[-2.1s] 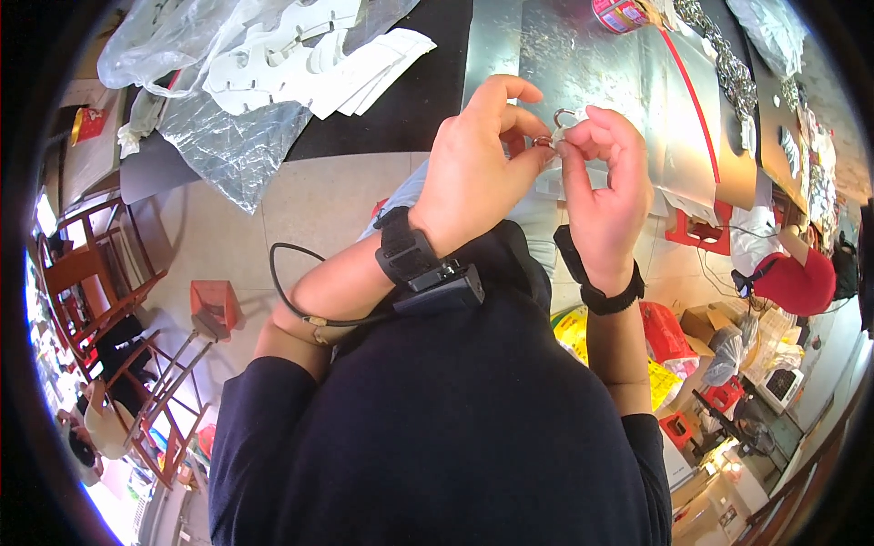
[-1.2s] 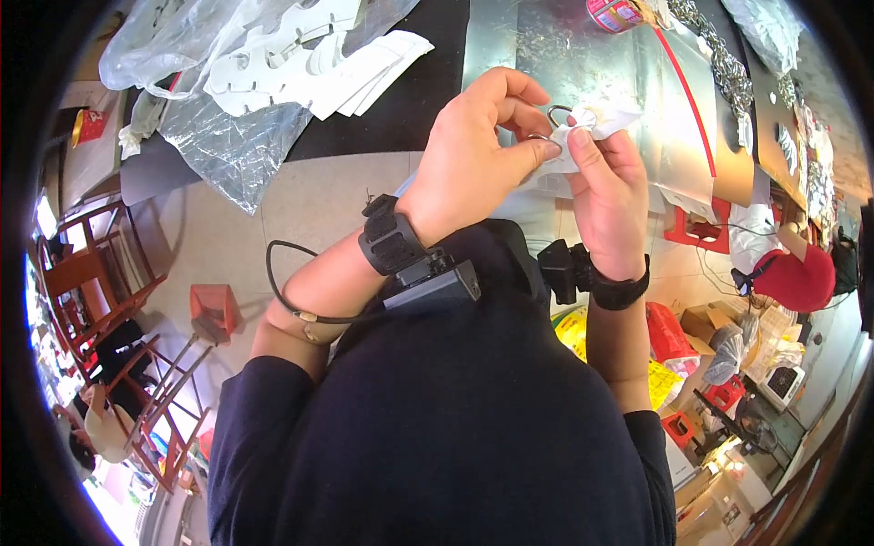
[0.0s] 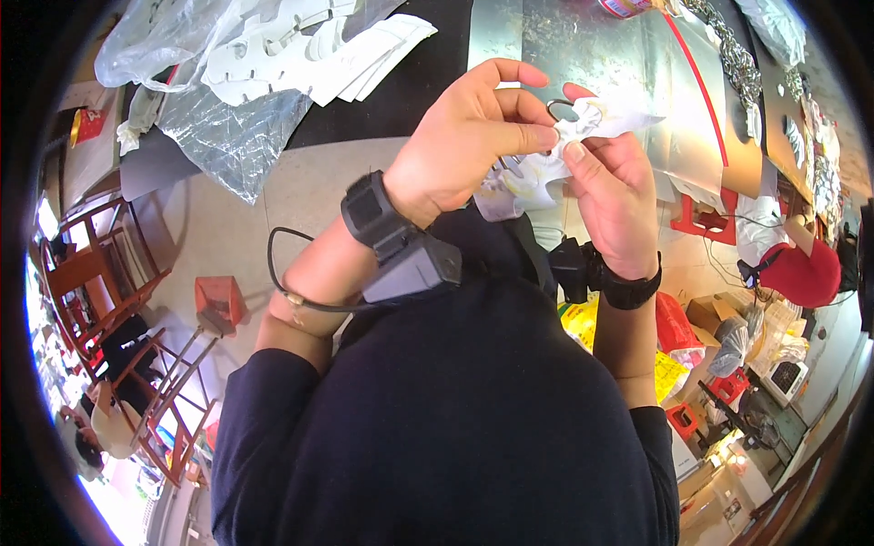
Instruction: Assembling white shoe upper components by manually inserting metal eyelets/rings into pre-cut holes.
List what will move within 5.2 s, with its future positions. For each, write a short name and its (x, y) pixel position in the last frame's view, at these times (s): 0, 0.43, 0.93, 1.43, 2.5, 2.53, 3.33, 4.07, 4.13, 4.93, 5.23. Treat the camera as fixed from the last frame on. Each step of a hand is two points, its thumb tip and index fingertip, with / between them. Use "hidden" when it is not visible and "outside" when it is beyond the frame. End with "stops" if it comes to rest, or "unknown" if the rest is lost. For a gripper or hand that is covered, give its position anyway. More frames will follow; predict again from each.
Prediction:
white shoe upper piece with metal rings: (557, 150) (561, 132) (568, 134) (561, 131) (565, 119) (565, 119) (555, 161) (563, 142) (563, 145) (557, 155) (556, 156)
left hand: (547, 138)/(544, 81) (553, 132)/(538, 81) (545, 135)/(546, 88) (537, 117)/(535, 83) (539, 124)/(544, 79) (539, 124)/(543, 80) (538, 136)/(553, 90) (547, 146)/(551, 92) (548, 147)/(550, 93) (539, 146)/(543, 90) (540, 152)/(545, 97)
right hand: (570, 143)/(568, 97) (576, 137)/(569, 99) (594, 130)/(583, 103) (591, 128)/(583, 109) (577, 128)/(584, 118) (577, 128)/(585, 117) (568, 144)/(581, 91) (577, 146)/(584, 97) (577, 145)/(583, 96) (566, 147)/(587, 90) (567, 146)/(591, 92)

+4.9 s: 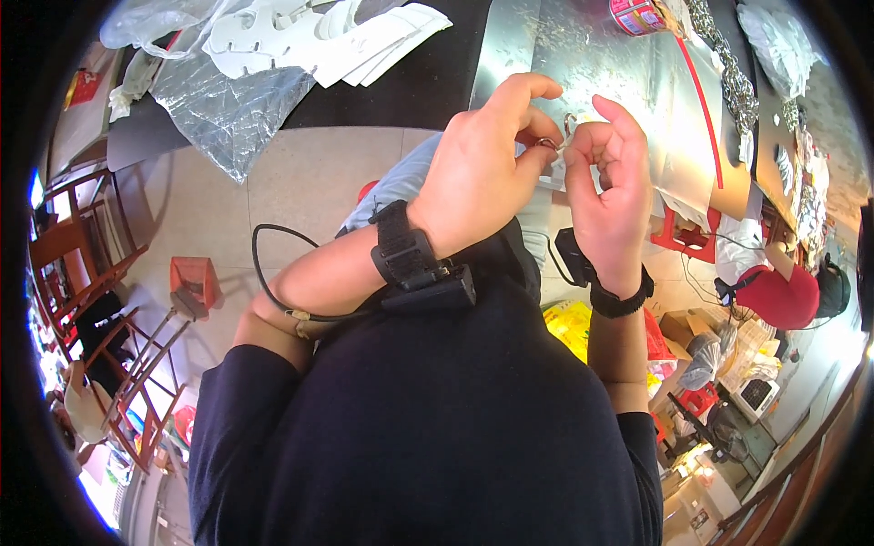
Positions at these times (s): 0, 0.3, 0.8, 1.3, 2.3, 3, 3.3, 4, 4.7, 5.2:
white shoe upper piece with metal rings: (559, 161) (558, 161) (582, 156) (529, 157) (561, 157) (573, 154) (573, 163) (554, 140) (553, 141) (552, 151)
left hand: (542, 150)/(552, 95) (543, 156)/(554, 102) (552, 171)/(563, 112) (535, 143)/(533, 91) (547, 147)/(539, 111) (547, 155)/(548, 143) (551, 161)/(548, 152) (546, 119)/(548, 118) (547, 123)/(547, 121) (550, 140)/(551, 133)
right hand: (567, 154)/(595, 100) (568, 152)/(600, 103) (573, 166)/(631, 113) (621, 166)/(694, 135) (565, 160)/(566, 107) (571, 159)/(578, 107) (571, 167)/(572, 111) (579, 152)/(586, 103) (569, 148)/(575, 106) (575, 136)/(567, 96)

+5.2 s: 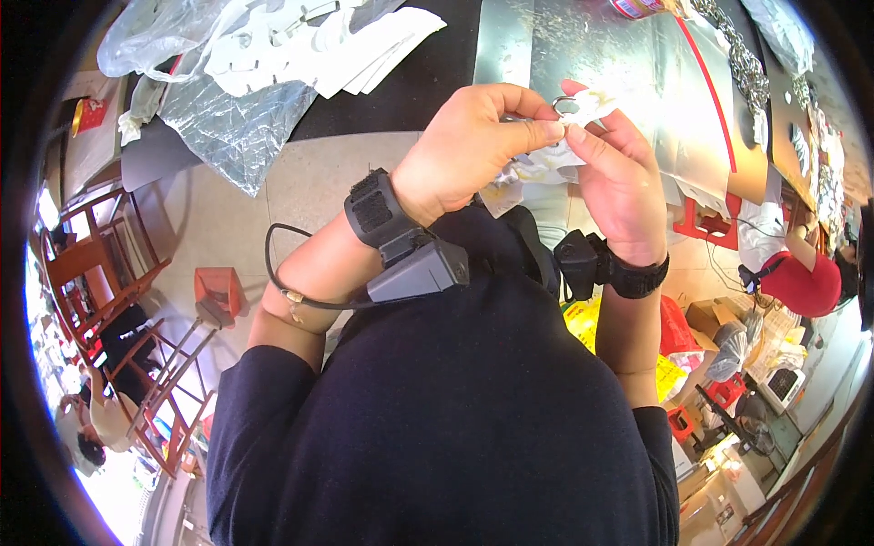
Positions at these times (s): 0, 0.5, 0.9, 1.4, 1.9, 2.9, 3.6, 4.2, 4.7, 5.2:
white shoe upper piece with metal rings: (557, 145) (553, 145) (549, 142) (558, 146) (567, 151) (551, 86) (548, 87) (556, 96) (558, 89) (541, 93)
left hand: (554, 134)/(554, 127) (563, 115)/(553, 106) (547, 96)/(553, 103) (547, 92)/(557, 103) (541, 114)/(549, 107) (503, 43)/(512, 40) (510, 53)/(509, 32) (513, 66)/(530, 47) (517, 63)/(505, 27) (495, 47)/(499, 41)
right hand: (578, 127)/(567, 87) (566, 123)/(567, 91) (552, 140)/(571, 122) (570, 135)/(570, 98) (588, 130)/(569, 87) (653, 109)/(590, 87) (619, 122)/(601, 89) (623, 126)/(604, 96) (627, 124)/(608, 93) (617, 131)/(603, 99)

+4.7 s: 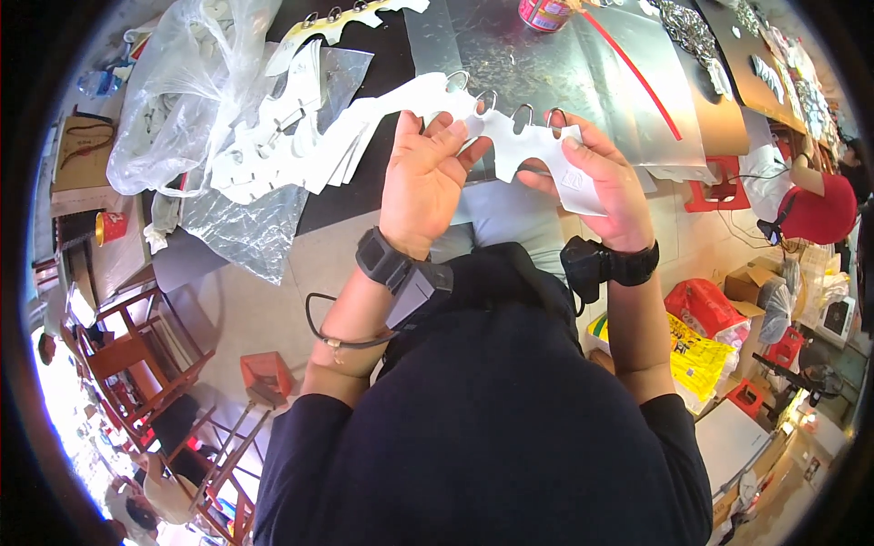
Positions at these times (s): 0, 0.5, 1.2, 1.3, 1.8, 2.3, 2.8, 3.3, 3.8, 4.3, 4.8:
white shoe upper piece with metal rings: (500, 132) (488, 140) (384, 97) (443, 133) (498, 129) (478, 129) (469, 128) (463, 125) (468, 127) (476, 129) (481, 140)
left hand: (456, 124)/(439, 94) (435, 115)/(439, 107) (412, 103)/(405, 91) (459, 126)/(457, 108) (481, 195)/(487, 169) (499, 152)/(495, 143) (507, 148)/(488, 137) (508, 147)/(493, 137) (520, 152)/(488, 133) (462, 142)/(456, 117) (475, 139)/(465, 137)
right hand: (571, 139)/(548, 117) (566, 148)/(548, 123) (568, 138)/(552, 101) (570, 125)/(514, 111) (554, 151)/(533, 126) (547, 164)/(538, 125) (531, 163)/(530, 125) (532, 164)/(527, 131) (527, 144)/(520, 114) (541, 161)/(528, 115) (536, 157)/(526, 107)

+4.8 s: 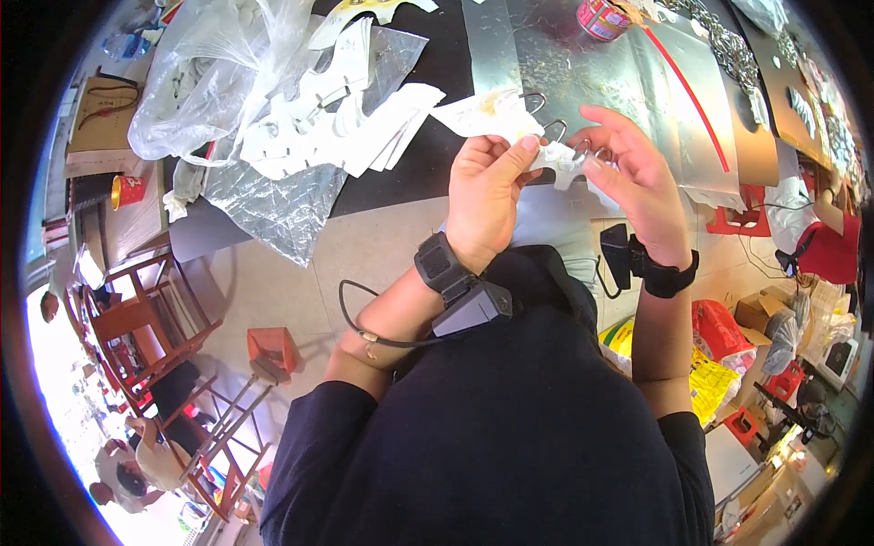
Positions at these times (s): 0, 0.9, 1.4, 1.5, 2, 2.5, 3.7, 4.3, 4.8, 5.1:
left hand: (527, 139)/(516, 135) (541, 150)/(543, 127) (519, 125)/(536, 124) (515, 125)/(536, 128) (520, 130)/(540, 133) (523, 139)/(539, 130) (523, 132)/(534, 119) (538, 137)/(533, 123) (549, 139)/(547, 155) (546, 140)/(545, 135)
right hand: (586, 166)/(581, 114) (566, 144)/(562, 94) (561, 137)/(576, 74) (568, 136)/(572, 78) (572, 141)/(566, 81) (557, 147)/(560, 93) (568, 144)/(561, 82) (567, 149)/(558, 90) stops

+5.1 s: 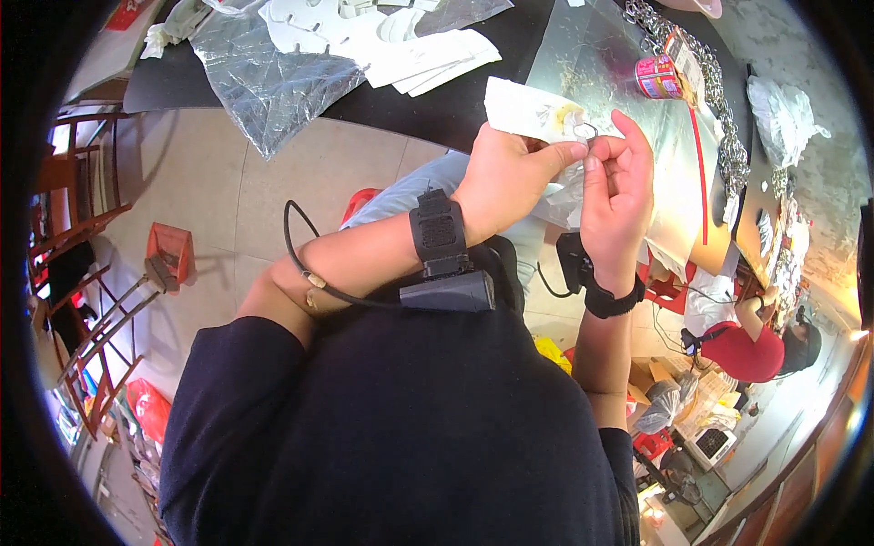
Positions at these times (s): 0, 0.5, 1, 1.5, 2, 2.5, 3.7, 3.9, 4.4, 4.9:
white shoe upper piece with metal rings: (563, 131) (564, 139) (561, 149) (560, 151) (562, 149) (558, 149) (548, 150) (551, 163) (547, 135) (555, 132)
left hand: (579, 146)/(576, 142) (571, 168)/(567, 113) (560, 170)/(561, 128) (568, 176)/(562, 132) (570, 167)/(576, 131) (563, 166)/(563, 127) (561, 163)/(557, 125) (556, 139)/(559, 112) (537, 94)/(542, 87) (530, 88)/(535, 85)
right hand: (591, 159)/(615, 114) (584, 164)/(626, 125) (576, 169)/(597, 124) (578, 172)/(591, 124) (588, 179)/(601, 127) (573, 175)/(598, 126) (573, 172)/(586, 115) (606, 176)/(639, 123) (605, 194)/(628, 149) (608, 190)/(619, 149)

